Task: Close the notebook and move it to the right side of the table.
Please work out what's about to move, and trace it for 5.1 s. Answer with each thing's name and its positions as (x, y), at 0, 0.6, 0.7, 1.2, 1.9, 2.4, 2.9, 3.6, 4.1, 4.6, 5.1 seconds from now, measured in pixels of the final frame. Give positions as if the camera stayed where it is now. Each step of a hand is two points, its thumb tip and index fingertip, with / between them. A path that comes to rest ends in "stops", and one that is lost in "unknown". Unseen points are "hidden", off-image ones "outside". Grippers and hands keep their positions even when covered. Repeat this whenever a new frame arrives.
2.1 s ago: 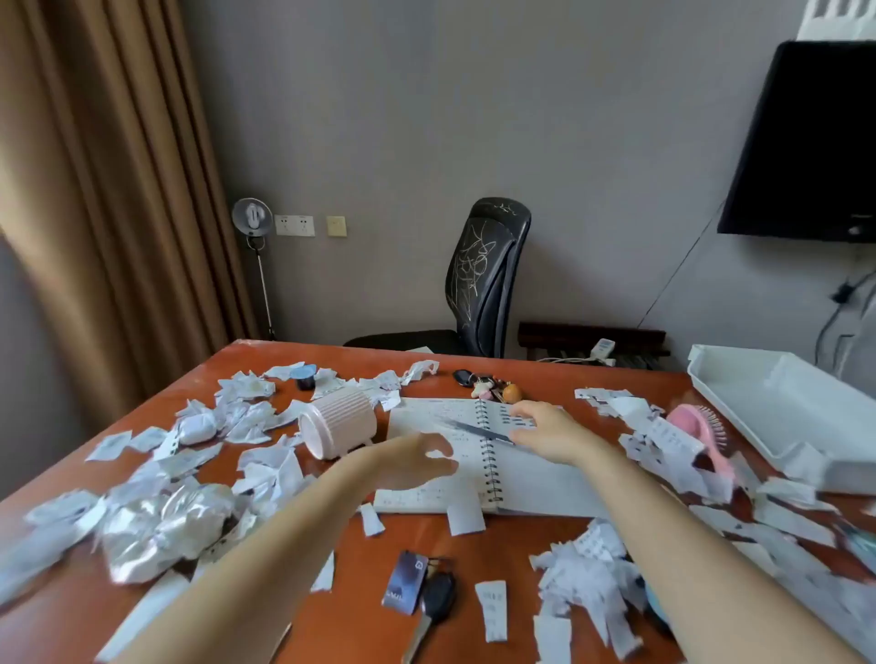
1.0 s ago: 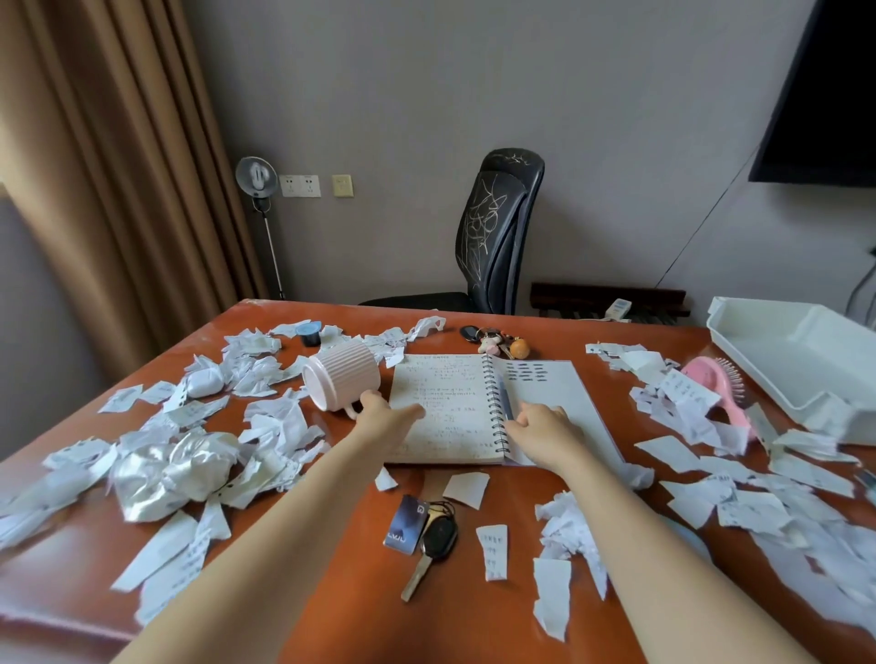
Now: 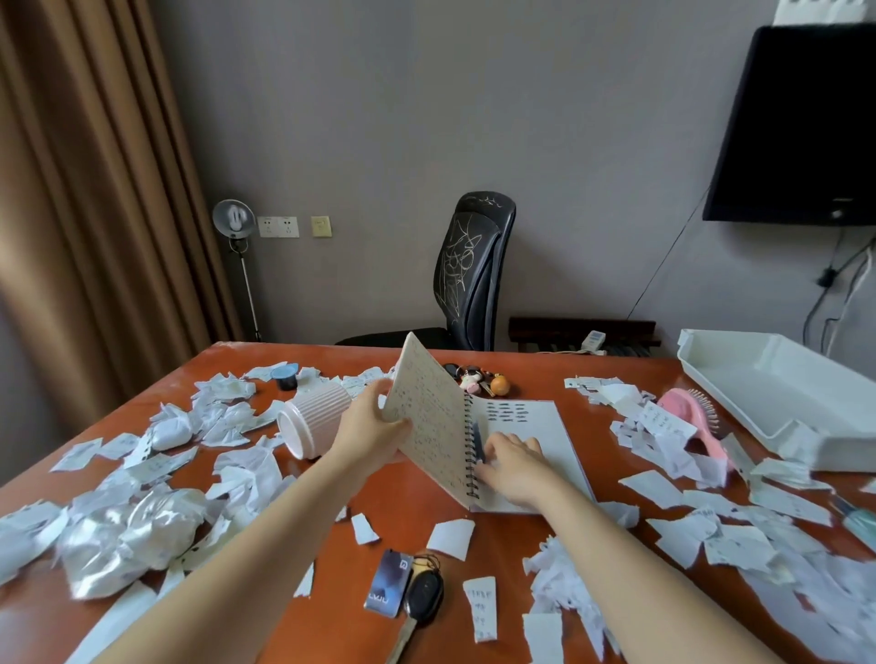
spiral notebook: (475, 445) (489, 438) (495, 440) (527, 433) (529, 447) (523, 444) (520, 447) (560, 398) (833, 458) outside outside
left hand: (412, 418)/(399, 382) (489, 399)/(466, 346) (502, 404)/(478, 347) (557, 463)/(543, 415) (512, 462)/(493, 428) (506, 437)/(476, 447) (508, 447)/(482, 445) (532, 396)/(512, 383) (775, 452)/(738, 423) outside outside
right hand: (472, 463)/(478, 451) (485, 433)/(474, 441) (490, 417)/(474, 438) (568, 382)/(514, 412) (544, 452)/(544, 443) (539, 448)/(542, 445) (545, 466)/(548, 456) (579, 392)/(568, 390) (793, 422)/(783, 436) outside outside

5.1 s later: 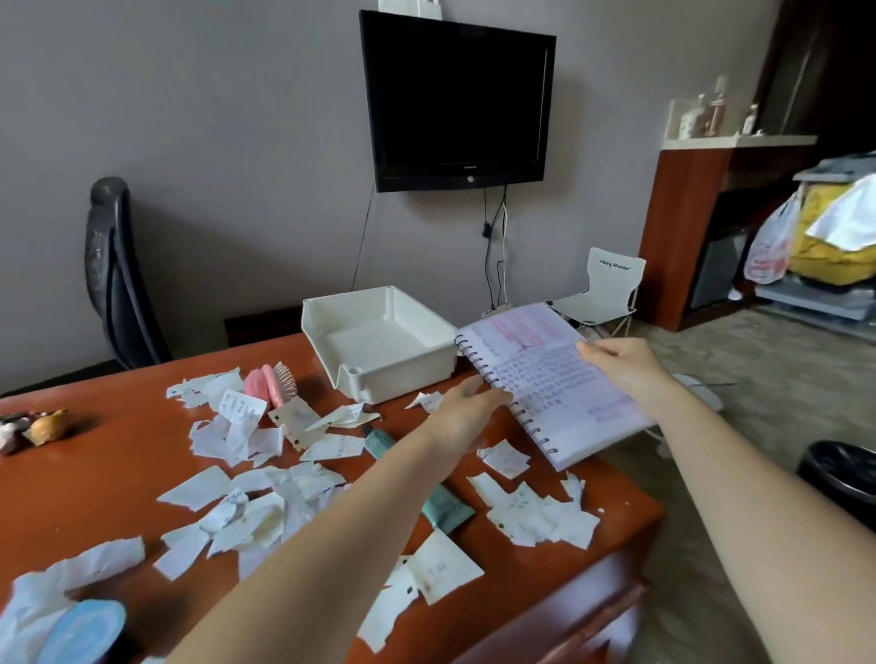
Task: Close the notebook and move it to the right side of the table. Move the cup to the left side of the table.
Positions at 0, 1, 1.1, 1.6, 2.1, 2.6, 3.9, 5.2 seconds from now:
spiral notebook: (552, 383) (526, 420) (520, 425) (485, 439) (462, 449) (462, 449) hidden hidden
left hand: (513, 393)/(500, 375) (485, 415)/(466, 394) (493, 426)/(470, 395) (480, 442)/(441, 400) (445, 410)/(427, 399) (147, 454)/(181, 434) outside outside
right hand: (577, 345)/(572, 357) (544, 391)/(558, 405) (538, 395)/(550, 420) (510, 400)/(526, 431) (491, 388)/(495, 394) (222, 380)/(250, 408) outside outside

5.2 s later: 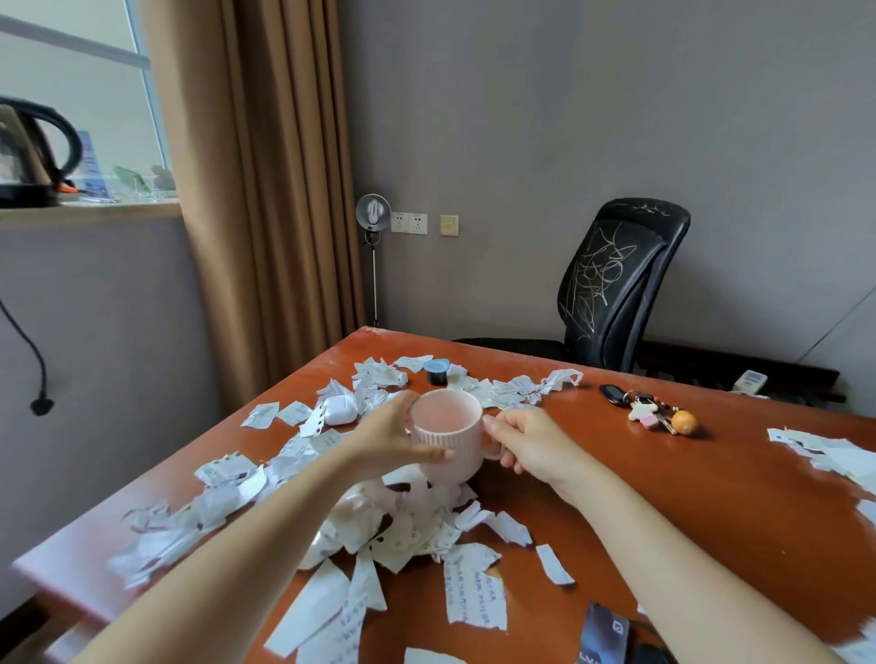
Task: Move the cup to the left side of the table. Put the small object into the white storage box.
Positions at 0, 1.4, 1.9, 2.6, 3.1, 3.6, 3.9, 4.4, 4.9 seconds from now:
pale pink ribbed mug: (446, 434) (218, 386) (259, 393) stops
small black pod with blue lid: (437, 371) (437, 371) (437, 371) (437, 371) (437, 371) (435, 367) (429, 357) (472, 334) (692, 352)
small white round container: (339, 408) hidden hidden hidden hidden hidden (353, 394) (392, 367) (635, 386)
left hand: (454, 453)/(432, 401) (232, 394)/(216, 359) (265, 405)/(255, 370) (339, 389)/(341, 361) (362, 406)/(348, 378) (355, 422)/(350, 393) (358, 411)/(347, 388) (405, 383)/(398, 354) (664, 395)/(620, 388)
right hand: (484, 416)/(483, 444) (261, 369)/(259, 392) (296, 373)/(298, 397) (383, 360)/(379, 359) (439, 365)/(436, 352) (424, 372)/(422, 351) (418, 362)/(415, 343) (456, 345)/(452, 320) (672, 372)/(651, 336)

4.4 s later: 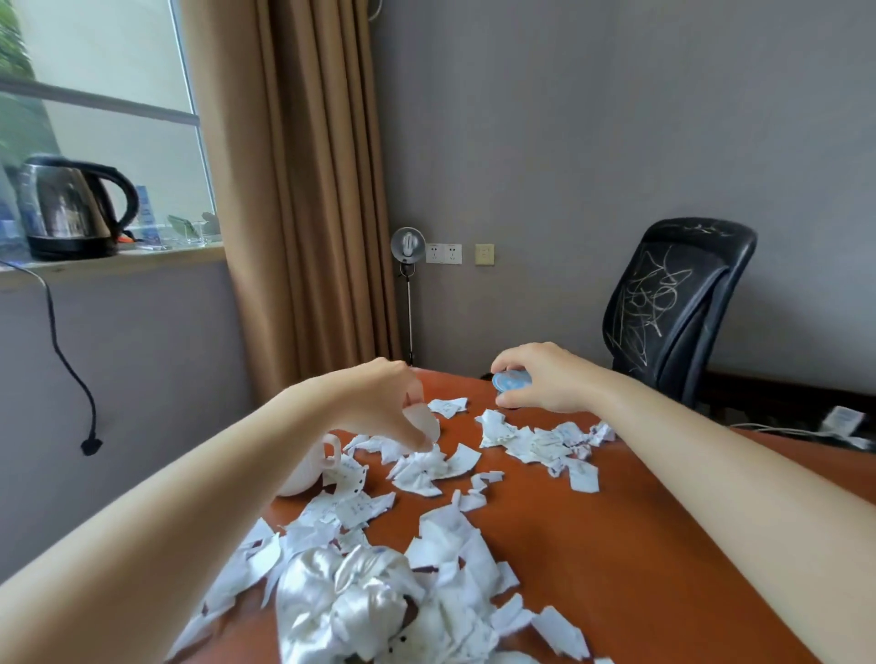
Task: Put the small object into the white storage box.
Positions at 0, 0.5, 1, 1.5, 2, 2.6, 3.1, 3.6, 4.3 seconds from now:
small black pod with blue lid: (512, 382) (828, 430) outside outside outside outside stops
small white round container: (420, 424) (707, 467) outside outside hidden hidden hidden hidden hidden
left hand: (435, 445)/(428, 408) (781, 497)/(708, 474) outside outside outside outside outside outside outside
right hand: (494, 396)/(488, 367) (780, 453)/(744, 399) outside outside outside outside outside unknown

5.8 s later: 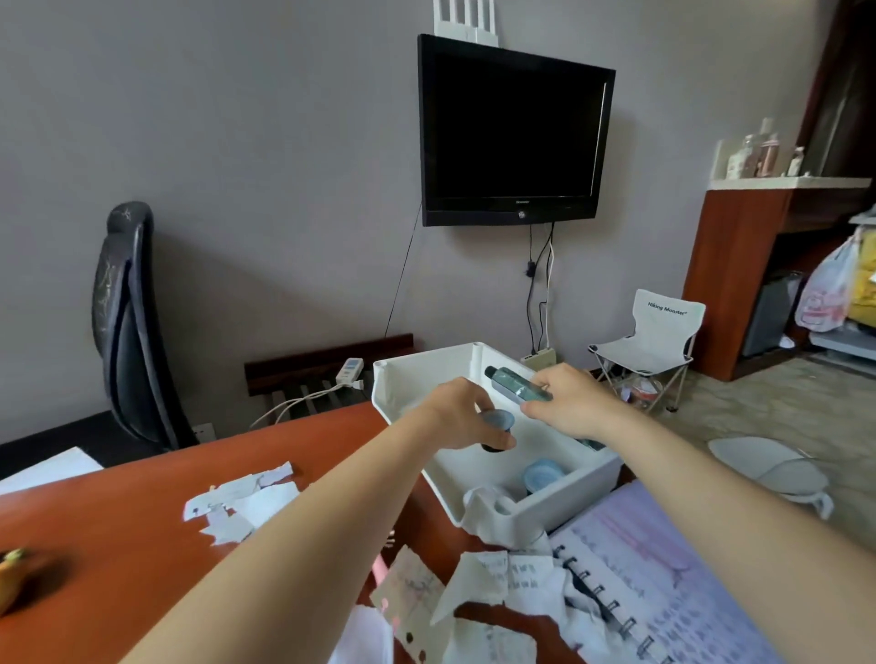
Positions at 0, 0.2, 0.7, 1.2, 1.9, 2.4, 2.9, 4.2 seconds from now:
small black pod with blue lid: (495, 427) (507, 441) (522, 459) (516, 467) stops
green tube with black cap: (541, 401) (543, 411) (537, 420) (532, 437) stops
pink hairbrush: (382, 561) (382, 561) (382, 561) (382, 561) (382, 561) (382, 561) (356, 502) (245, 459)
left hand: (514, 437)/(493, 415) (522, 454)/(502, 430) (521, 438)/(519, 438) (513, 454)/(505, 455) (452, 416)/(452, 420) (240, 544)/(256, 533) outside outside
right hand: (522, 404)/(533, 408) (523, 414)/(528, 412) (523, 419)/(520, 401) (519, 433)/(518, 427) (499, 396)/(497, 389) (366, 490)/(369, 464) (313, 500)/(345, 490) (176, 469)/(184, 410)

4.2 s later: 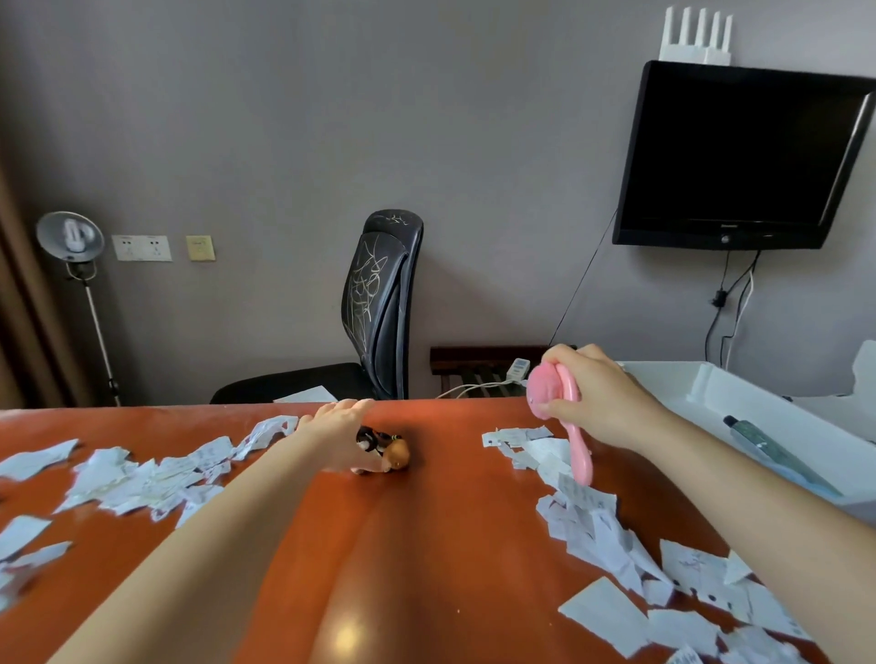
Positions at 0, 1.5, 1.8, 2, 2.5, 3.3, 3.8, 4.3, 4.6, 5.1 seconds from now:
pink hairbrush: (558, 411) (767, 364) (813, 374) (822, 377) (773, 396) (709, 419) (707, 424) (728, 434) stops
keychain with black fob and charms: (376, 449) (593, 392) (694, 370) (720, 380) (707, 439) (688, 456) (694, 455) (731, 470) stops
left hand: (388, 461)/(374, 396) (618, 354)/(593, 376) (711, 328)/(696, 350) (741, 345)/(731, 366) (718, 401)/(704, 419) (672, 416)/(662, 404) (696, 420)/(671, 418) (754, 468)/(714, 456) (846, 596)/(778, 564) outside
right hand: (536, 404)/(537, 366) (729, 361)/(739, 319) (780, 371)/(789, 336) (789, 373)/(800, 339) (754, 391)/(765, 369) (704, 428)/(694, 404) (711, 415)/(695, 390) (773, 455)/(750, 451) outside/(829, 546) outside

